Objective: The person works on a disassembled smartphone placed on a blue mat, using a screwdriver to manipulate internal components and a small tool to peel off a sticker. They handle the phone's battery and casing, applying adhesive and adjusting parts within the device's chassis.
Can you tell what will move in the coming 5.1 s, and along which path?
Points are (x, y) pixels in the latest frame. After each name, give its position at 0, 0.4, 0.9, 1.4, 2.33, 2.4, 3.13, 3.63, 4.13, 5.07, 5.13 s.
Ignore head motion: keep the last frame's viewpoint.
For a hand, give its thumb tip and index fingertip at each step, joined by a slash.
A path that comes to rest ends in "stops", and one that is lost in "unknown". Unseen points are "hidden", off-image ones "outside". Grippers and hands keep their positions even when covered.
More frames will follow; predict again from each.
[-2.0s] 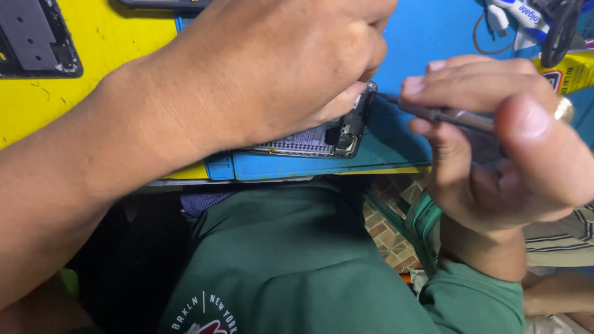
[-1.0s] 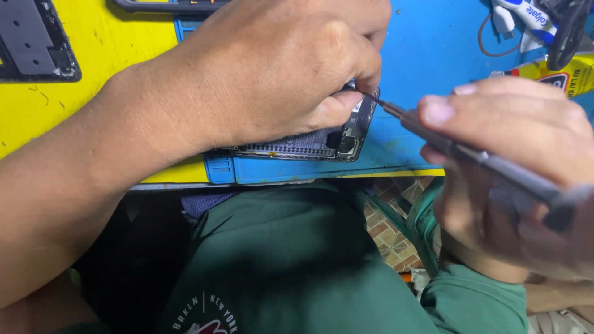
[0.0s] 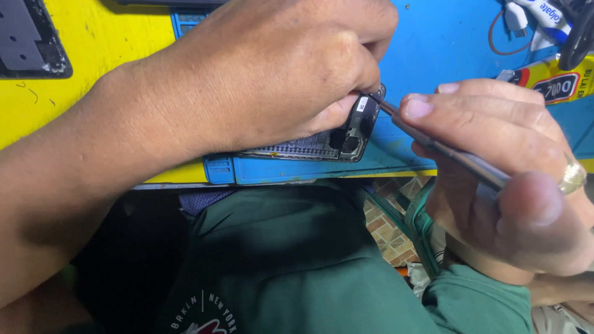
metal precision screwdriver: (450, 153) (458, 151) (467, 143) (467, 151) (471, 147) (449, 143) (452, 134) (498, 125) hidden hidden hidden
opened smartphone with exposed battery: (299, 145) (302, 144) (279, 109) (281, 108) (280, 110) (278, 109) (286, 101) (295, 111) stops
left hand: (348, 86)/(357, 97) (352, 76)/(326, 86) (357, 107)/(339, 115) (355, 112)/(362, 100) (356, 112)/(336, 123) (346, 121)/(328, 135) (341, 135)/(350, 123) outside outside unknown
right hand: (537, 197)/(429, 119) (448, 148)/(415, 135) (485, 169)/(522, 145) (462, 168)/(509, 164) (470, 108)/(516, 142) (469, 147)/(460, 117) (463, 131)/(511, 134) (531, 130)/outside (547, 104)/outside (480, 36)/outside outside/(537, 59)

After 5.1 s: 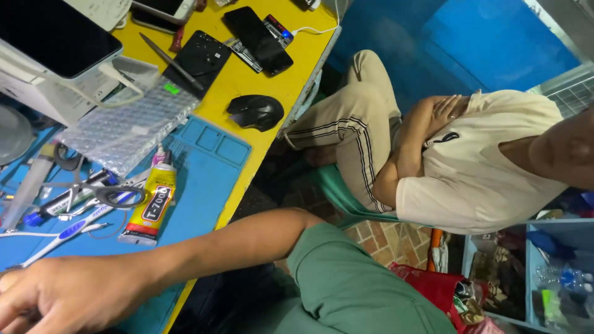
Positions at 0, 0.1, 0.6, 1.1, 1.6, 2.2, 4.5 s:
metal precision screwdriver: hidden hidden outside outside (104, 291) outside outside
right hand: outside outside outside outside (107, 309)/(52, 329) outside outside

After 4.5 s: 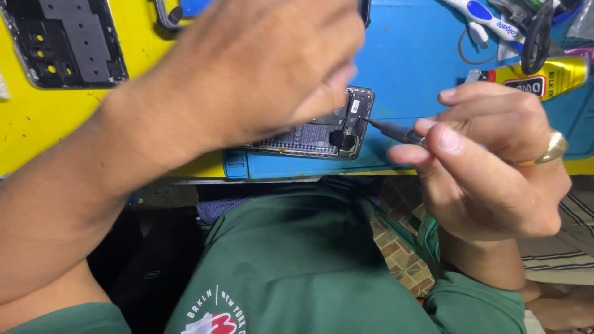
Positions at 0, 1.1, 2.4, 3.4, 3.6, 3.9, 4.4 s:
metal precision screwdriver: (413, 138) (422, 163) (401, 151) (385, 152) (384, 154) (386, 154) (422, 168)
opened smartphone with exposed battery: (292, 133) (289, 116) (285, 112) stops
left hand: (355, 87)/(333, 65) (352, 133)/(342, 128) unknown
right hand: (406, 136)/(437, 135) (447, 158)/(497, 180) (418, 161)/(430, 154) (380, 159)/(391, 164) (391, 166)/(396, 161) (381, 166)/(393, 167) (439, 182)/(513, 191)

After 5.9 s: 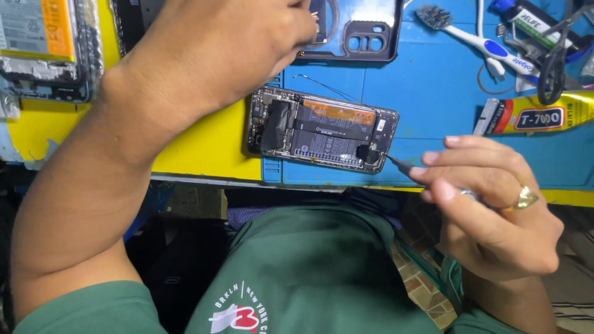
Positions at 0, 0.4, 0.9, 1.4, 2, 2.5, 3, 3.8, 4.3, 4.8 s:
metal precision screwdriver: (413, 173) (455, 192) (477, 194) (504, 190) outside (443, 202) (420, 208) (420, 203) (414, 196) (418, 196)
opened smartphone with exposed battery: (322, 130) (322, 130) (322, 130) (322, 130) (322, 130) (311, 125) stops
left hand: (293, 37)/(296, 33) (281, 45)/(295, 44) (250, 50)/(280, 41) (214, 48)/(270, 41) (292, 14)/(277, 8) (364, 157)/(357, 162) (367, 170)/(358, 170) unknown
right hand: (428, 182)/(432, 184) (444, 204)/(417, 179) (464, 192)/(447, 177) (493, 190)/(485, 172) outside (463, 220)/(539, 232) (436, 223)/(475, 236) (418, 223)/(439, 215) (408, 205)/(431, 207) (413, 198)/(435, 206)

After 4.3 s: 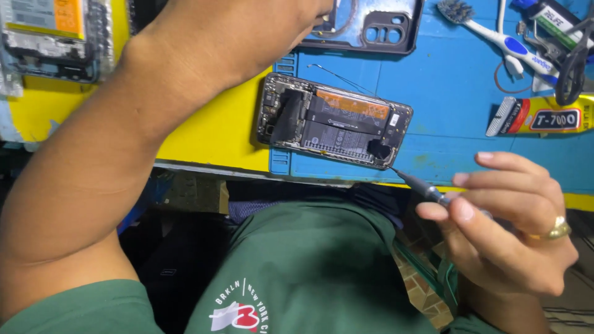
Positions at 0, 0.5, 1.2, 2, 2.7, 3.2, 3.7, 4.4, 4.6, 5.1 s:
metal precision screwdriver: (436, 195) (442, 195) (433, 196) (422, 206) (418, 198) (413, 207) (422, 203) (428, 148) (439, 132) (436, 128)
opened smartphone with exposed battery: (333, 122) (333, 122) (324, 118) (324, 117) (331, 125) (331, 125) (331, 125) (351, 148) (343, 139) (348, 140)
right hand: (429, 204)/(455, 207) (434, 197)/(462, 206) (449, 210)/(491, 228) (431, 216)/(445, 224) (449, 221)/(449, 222) (434, 252)/(421, 230) (417, 218)/(432, 227) (400, 155)/(384, 142) (405, 136)/(391, 124) (407, 134)/(394, 120)

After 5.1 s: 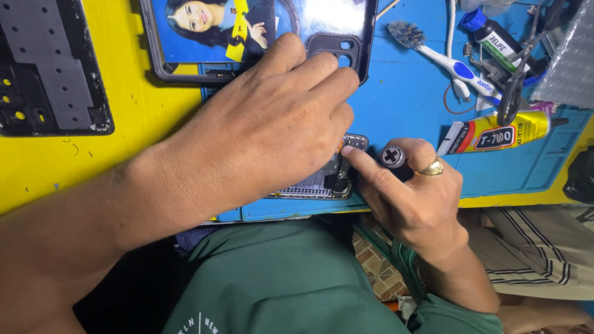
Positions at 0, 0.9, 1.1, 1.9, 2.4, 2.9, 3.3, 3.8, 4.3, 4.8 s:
metal precision screwdriver: (394, 158) (411, 141) (400, 151) (390, 162) (384, 154) (379, 156) stops
opened smartphone with exposed battery: (306, 184) (325, 188) (326, 188) (323, 187) (336, 188) (303, 185) (301, 183) (288, 179) (288, 180) (292, 184)
left hand: (326, 95)/(304, 131) (325, 105)/(319, 137) (325, 107)/(315, 140) (329, 112)/(319, 134) (345, 145)/(327, 128) (331, 137)/(313, 127) (337, 136)/(316, 119) (342, 140)/(314, 117) (346, 142)/(310, 125) (338, 141)/(314, 117)
right hand: (365, 162)/(351, 150) (394, 146)/(368, 142) (381, 156)/(357, 149) (375, 166)/(348, 154) (389, 161)/(350, 143) (389, 161)/(348, 149) (384, 159)/(350, 149) (390, 158)/(347, 145) (377, 162)/(348, 144) (385, 159)/(346, 144)

